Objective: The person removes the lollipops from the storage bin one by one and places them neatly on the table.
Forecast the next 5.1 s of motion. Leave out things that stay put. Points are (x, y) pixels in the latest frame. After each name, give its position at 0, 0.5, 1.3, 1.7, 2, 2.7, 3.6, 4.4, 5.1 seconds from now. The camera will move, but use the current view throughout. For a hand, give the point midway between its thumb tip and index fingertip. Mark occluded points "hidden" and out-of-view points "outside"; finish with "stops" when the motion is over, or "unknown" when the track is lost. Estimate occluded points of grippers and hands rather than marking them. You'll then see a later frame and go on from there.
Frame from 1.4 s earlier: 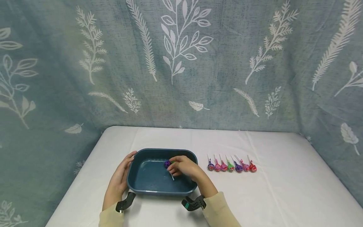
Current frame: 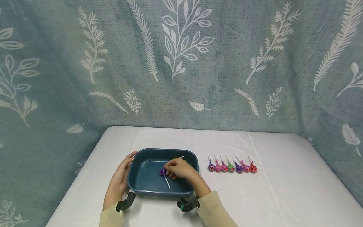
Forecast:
purple lollipop: (164, 173) (163, 173) (167, 171) (170, 169) (171, 168) (192, 155) (220, 148) (244, 151) (257, 156)
right hand: (170, 166) (167, 169) (172, 167) (175, 165) (176, 164) (198, 150) (226, 145) (248, 148) (262, 152)

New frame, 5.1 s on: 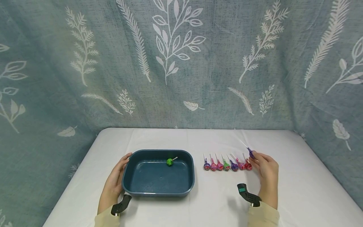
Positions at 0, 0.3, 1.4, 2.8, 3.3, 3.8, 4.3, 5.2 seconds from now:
purple lollipop: (252, 154) (254, 157) (254, 166) stops
right hand: (256, 150) (259, 153) (260, 163) (259, 155) (237, 146) (201, 149) (184, 160) (176, 159)

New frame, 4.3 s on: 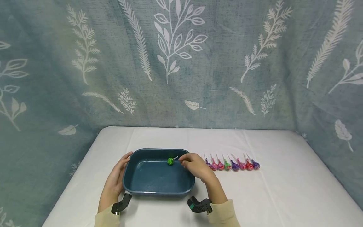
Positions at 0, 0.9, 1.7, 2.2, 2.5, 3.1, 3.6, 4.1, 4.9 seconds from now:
green lollipop: (171, 161) (171, 161) (170, 161) (172, 157) (173, 156) (191, 151) (205, 148) (221, 147) (254, 153)
right hand: (185, 160) (177, 158) (175, 157) (176, 153) (178, 152) (196, 146) (210, 143) (227, 143) (257, 148)

